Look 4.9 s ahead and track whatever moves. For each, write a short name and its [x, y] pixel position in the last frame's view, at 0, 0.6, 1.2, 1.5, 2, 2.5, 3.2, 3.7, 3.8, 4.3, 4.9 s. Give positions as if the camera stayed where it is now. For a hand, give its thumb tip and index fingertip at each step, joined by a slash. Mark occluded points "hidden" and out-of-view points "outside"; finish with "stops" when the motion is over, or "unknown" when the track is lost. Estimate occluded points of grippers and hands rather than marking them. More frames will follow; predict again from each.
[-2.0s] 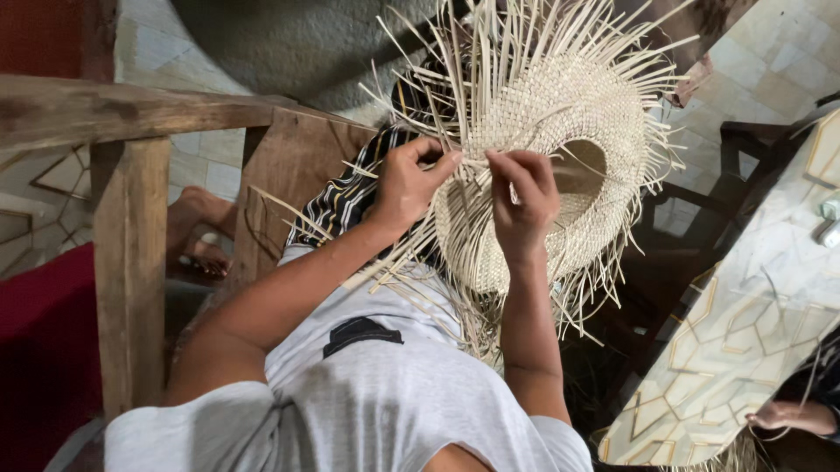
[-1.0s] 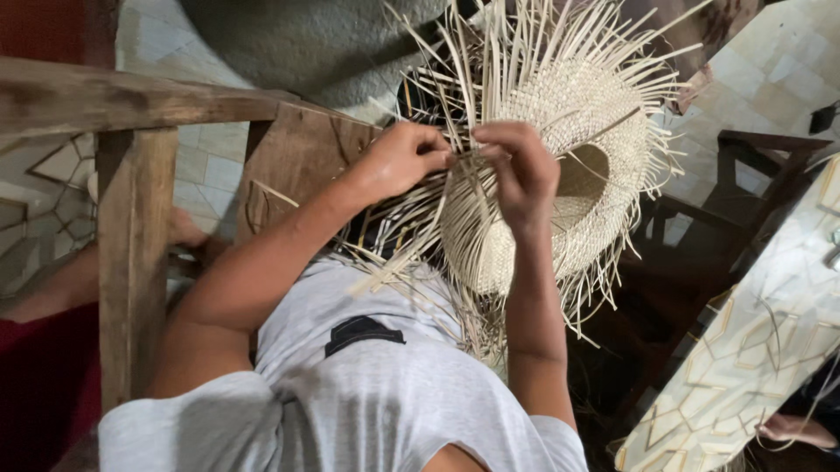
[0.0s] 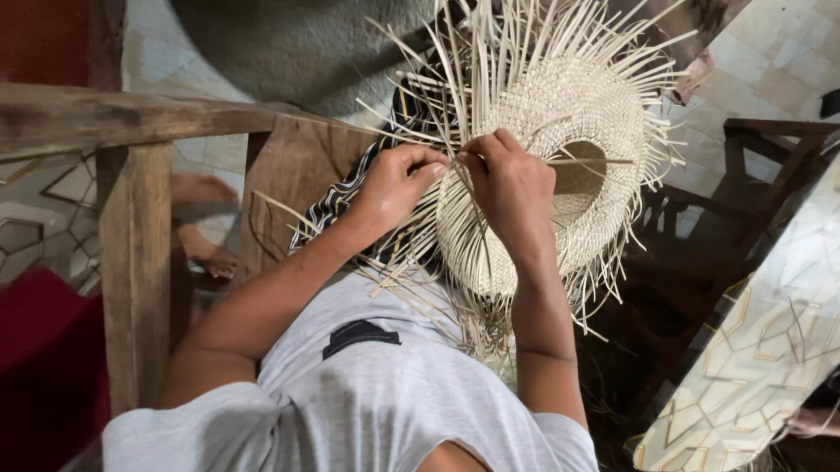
left hand: [443, 166]/[451, 158] [447, 163]/[451, 157] [438, 161]/[445, 150] [442, 159]/[451, 149] [448, 148]/[449, 147] [456, 152]/[457, 152] stops
right hand: [459, 156]/[466, 156] [511, 131]/[520, 134] [451, 166]/[448, 165] [452, 155]/[454, 154] [456, 165]/[452, 165] [464, 176]/[453, 167] [468, 174]/[464, 179] [464, 155]/[466, 149] [461, 150]/[465, 147] stops

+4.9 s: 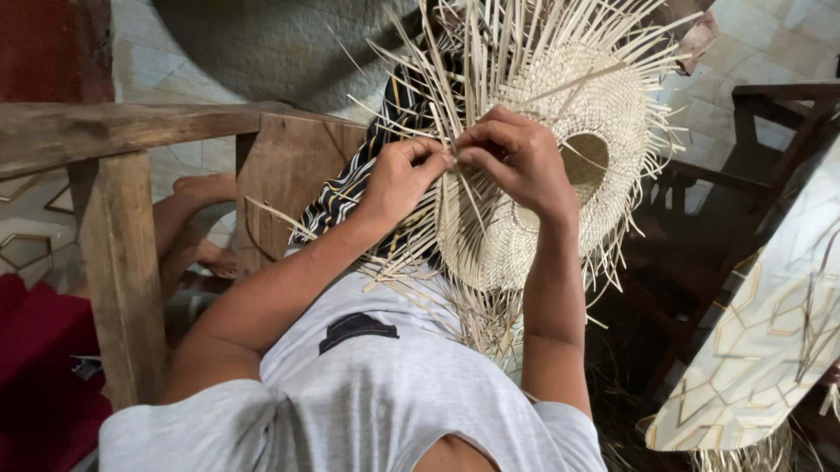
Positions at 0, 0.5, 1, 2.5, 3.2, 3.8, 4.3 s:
left hand: [453, 157]/[458, 158] [453, 161]/[453, 162] [450, 162]/[452, 161] [457, 159]/[449, 147] [446, 145]/[431, 162] [439, 164]/[446, 158] [438, 164]/[440, 158]
right hand: [456, 157]/[460, 150] [458, 138]/[455, 135] [471, 156]/[481, 154] [466, 169]/[462, 164] [461, 179]/[458, 182] [439, 170]/[448, 167] [447, 162]/[451, 160]

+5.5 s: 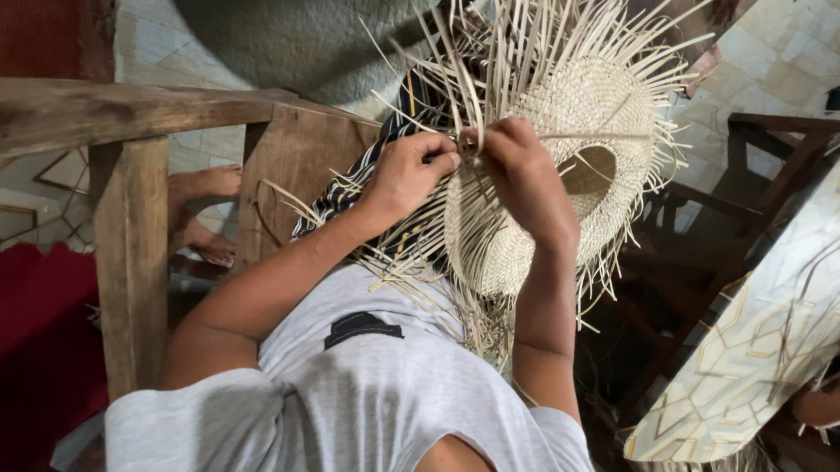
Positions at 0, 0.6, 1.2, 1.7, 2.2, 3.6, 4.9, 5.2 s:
left hand: [456, 167]/[462, 164] [462, 161]/[467, 157] [467, 166]/[476, 161] [465, 163]/[467, 158] [457, 162]/[459, 160] [466, 156]/[471, 147] [472, 155]/[469, 159] [476, 155]/[465, 153]
right hand: [478, 155]/[465, 140] [488, 161]/[480, 163] [471, 174]/[481, 173] [484, 155]/[492, 154] [477, 166]/[469, 148] [475, 178]/[475, 170] [481, 177]/[481, 177] [476, 189]/[477, 188]

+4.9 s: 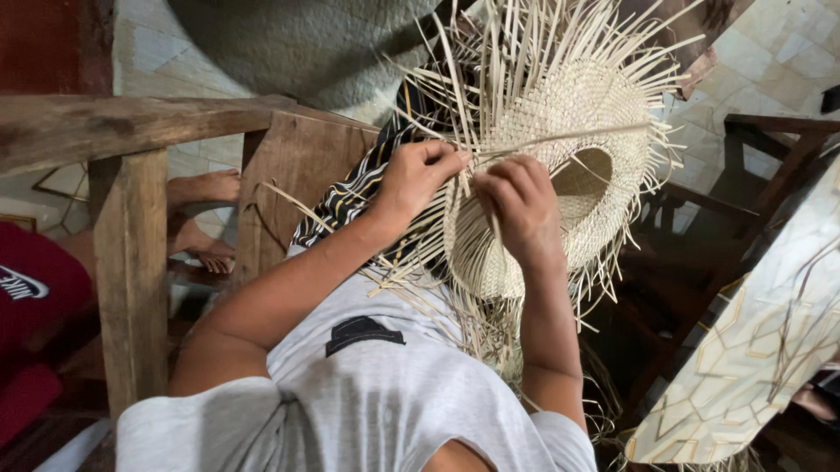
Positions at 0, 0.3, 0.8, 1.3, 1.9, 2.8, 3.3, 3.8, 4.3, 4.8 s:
left hand: [468, 162]/[466, 166] [472, 161]/[462, 159] [465, 165]/[467, 152] [465, 146]/[461, 151] [472, 145]/[462, 158] [461, 142]/[454, 148] [462, 146]/[454, 160] [459, 164]/[455, 160] [455, 157]/[461, 152] [465, 161]/[465, 157]
right hand: [478, 183]/[478, 183] [473, 195]/[474, 194] [482, 168]/[471, 152] [476, 161]/[474, 154] [467, 178]/[486, 159] [457, 177]/[472, 182] [454, 177]/[465, 156] [466, 176]/[467, 171] [463, 173]/[466, 169] [466, 174]/[470, 164]

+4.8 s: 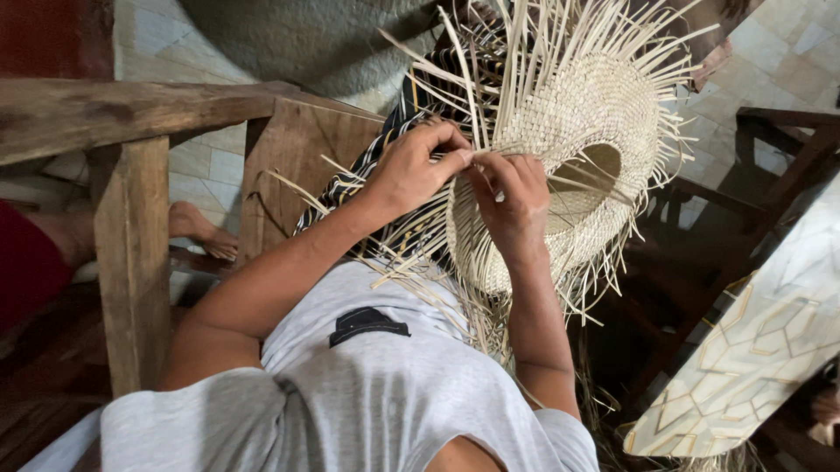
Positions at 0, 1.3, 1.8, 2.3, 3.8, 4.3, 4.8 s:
right hand: [472, 168]/[477, 158] [465, 170]/[481, 171] [477, 153]/[478, 158] [485, 154]/[493, 155] [481, 177]/[470, 168] [483, 130]/[498, 114] [493, 177]/[482, 171]

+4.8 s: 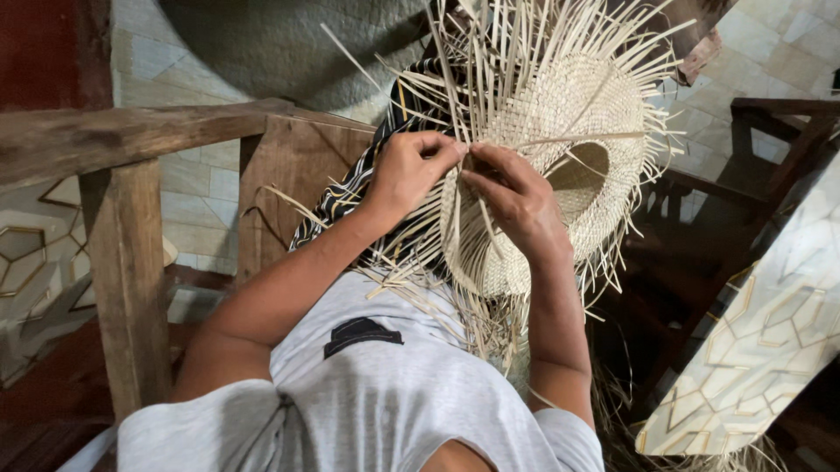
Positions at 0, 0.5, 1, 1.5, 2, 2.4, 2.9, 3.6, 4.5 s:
left hand: [462, 147]/[467, 148] [462, 161]/[467, 150] [480, 161]/[478, 164] [471, 168]/[471, 162] [463, 143]/[451, 154] [459, 162]/[461, 152] [452, 156]/[459, 156] [458, 155]/[461, 154] [454, 154]/[464, 142]
right hand: [480, 182]/[469, 177] [466, 142]/[481, 141] [473, 187]/[472, 186] [478, 163]/[472, 153] [413, 210]/[405, 204] [452, 174]/[462, 171] [467, 168]/[475, 169] [518, 142]/[511, 132] [474, 137]/[471, 132]

